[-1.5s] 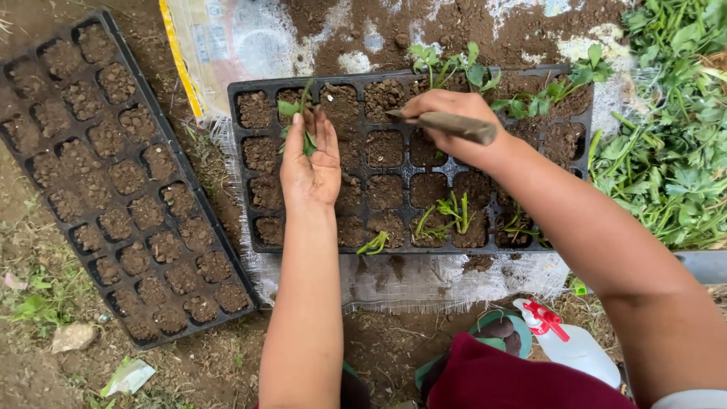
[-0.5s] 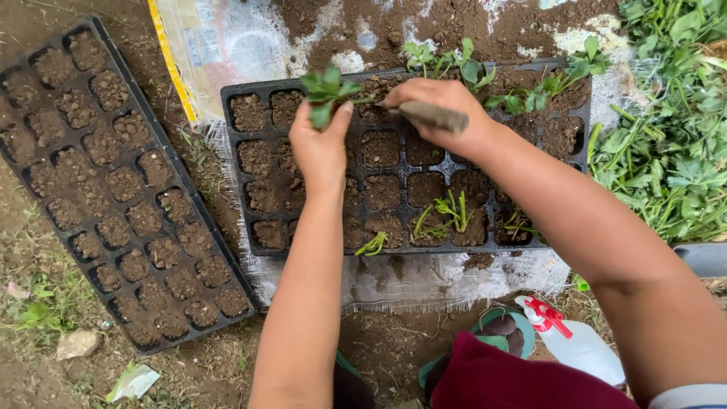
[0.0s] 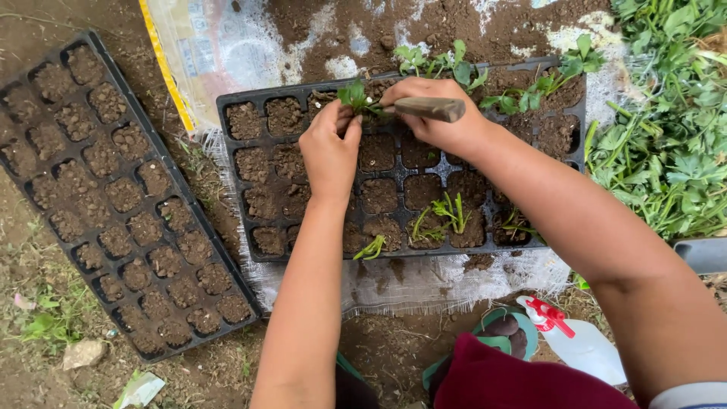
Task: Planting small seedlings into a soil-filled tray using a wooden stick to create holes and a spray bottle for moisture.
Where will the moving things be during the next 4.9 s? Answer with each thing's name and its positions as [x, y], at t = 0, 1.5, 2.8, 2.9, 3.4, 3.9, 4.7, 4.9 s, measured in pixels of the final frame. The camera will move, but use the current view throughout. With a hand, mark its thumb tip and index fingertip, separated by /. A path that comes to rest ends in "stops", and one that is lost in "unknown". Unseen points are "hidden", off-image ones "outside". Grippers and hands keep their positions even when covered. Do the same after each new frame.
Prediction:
wooden-handled knife: [420, 108] [432, 107] [709, 127] [723, 143] outside outside outside outside
leafy seedling with long stem: [358, 99] [374, 102] [360, 107] stops
small soil clod: hidden hidden [426, 134] [426, 134] [426, 134] [429, 135] [430, 117] [430, 113]
left hand: [354, 116]/[349, 102] [360, 113]/[356, 97] [399, 139]/[374, 67] [410, 135]/[392, 68] [406, 130]/[409, 105] [435, 197]/[447, 147] [450, 169]/[435, 113] [449, 180]/[430, 127]
right hand: [397, 101]/[387, 105] [399, 106]/[396, 109] outside outside outside outside outside outside

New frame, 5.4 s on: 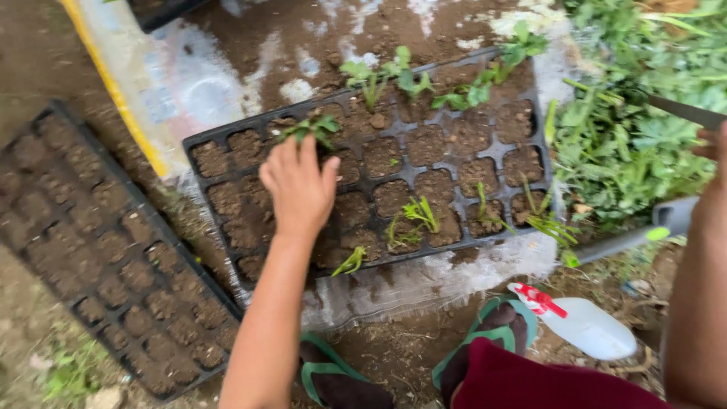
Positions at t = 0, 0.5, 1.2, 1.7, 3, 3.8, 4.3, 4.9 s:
wooden-handled knife: [691, 114] outside outside outside [292, 175] [290, 158] [272, 162] [294, 151]
broad-leaved seedling: hidden hidden hidden [468, 376] [200, 144] [218, 133] [235, 130] [246, 133]
left hand: [333, 160]/[310, 138] [282, 153]/[267, 131] [365, 273]/[369, 245] outside [186, 164]/[179, 145] [207, 159]/[187, 129] [219, 157]/[202, 125] [226, 160]/[214, 126]
right hand: [725, 121]/[717, 109] [711, 180]/[696, 178] [659, 207]/[672, 202] outside [259, 176]/[247, 171] [253, 160]/[245, 160] [249, 156]/[238, 158] [254, 153]/[245, 150]

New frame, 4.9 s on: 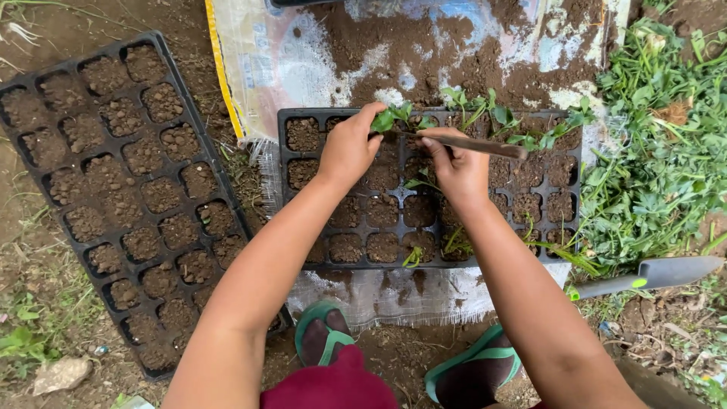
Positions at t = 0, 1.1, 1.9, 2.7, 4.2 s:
wooden-handled knife: [468, 143] [455, 147] [441, 155] [412, 128] [378, 171]
thin small-leaved seedling: [419, 182] [419, 182] [419, 182] [337, 155] [303, 111]
left hand: [377, 137]/[380, 106] [375, 136]/[379, 102] [359, 153]/[355, 136] [338, 167]/[339, 155] [309, 129]/[306, 122]
right hand: [425, 136]/[419, 133] [418, 142]/[411, 140] [466, 188]/[455, 177] [385, 161]/[376, 164] [351, 154]/[342, 156]

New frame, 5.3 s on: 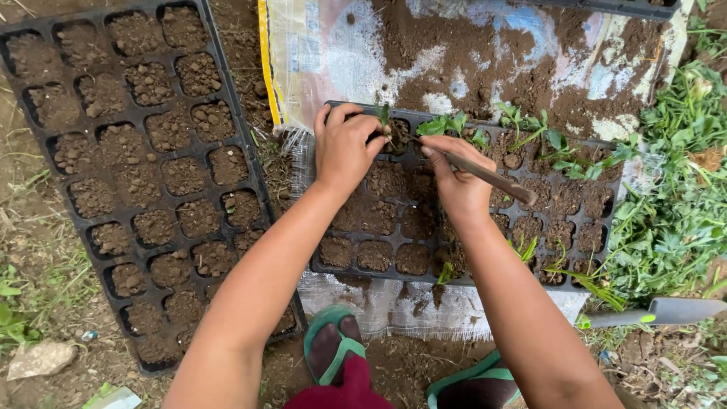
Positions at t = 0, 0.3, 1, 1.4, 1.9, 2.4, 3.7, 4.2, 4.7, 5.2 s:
wooden-handled knife: [477, 172] [474, 173] [477, 185] [636, 219] outside [661, 201] [458, 151] [399, 188] [392, 166] [389, 158]
short leafy seedling: hidden hidden hidden hidden hidden hidden [335, 160] [298, 117] [305, 124] [317, 138]
left hand: [383, 136]/[379, 132] [385, 139]/[382, 138] [388, 147]/[384, 137] [393, 146]/[390, 140] [406, 146]/[401, 143] [403, 147]/[402, 126] [354, 169]/[358, 152] [311, 123]/[309, 113] [318, 131]/[315, 123] [322, 139]/[326, 132]
right hand: [431, 144]/[423, 137] [425, 151]/[420, 144] [435, 162]/[429, 156] [546, 185]/[546, 181] outside [636, 232]/[644, 233] [436, 173]/[407, 174] [370, 172]/[362, 167] [371, 156]/[356, 158] [365, 146]/[353, 144]

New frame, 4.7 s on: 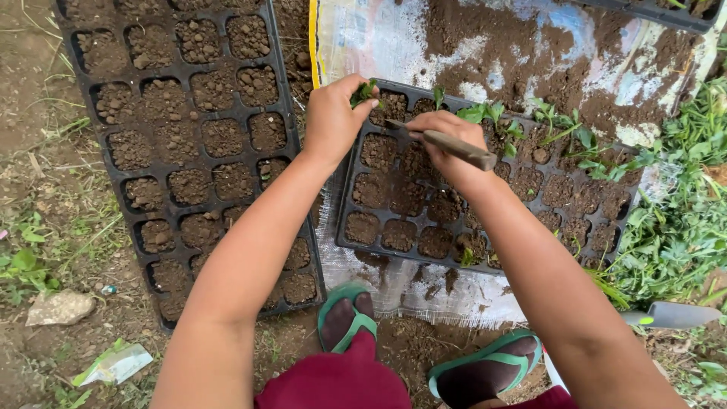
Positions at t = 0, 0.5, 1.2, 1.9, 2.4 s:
wooden-handled knife: [445, 142] [442, 135] [461, 125] [443, 131] [474, 141]
short leafy seedling: [366, 92] [375, 107] [390, 112] [389, 106] [391, 103]
left hand: [377, 101]/[376, 92] [379, 109]/[385, 102] [380, 116]/[387, 104] [381, 114]/[384, 101] [385, 111]/[389, 102]
right hand: [425, 130]/[411, 131] [420, 120]/[409, 117] [423, 114]/[417, 109] [419, 119]/[412, 116] [429, 131]/[425, 126]

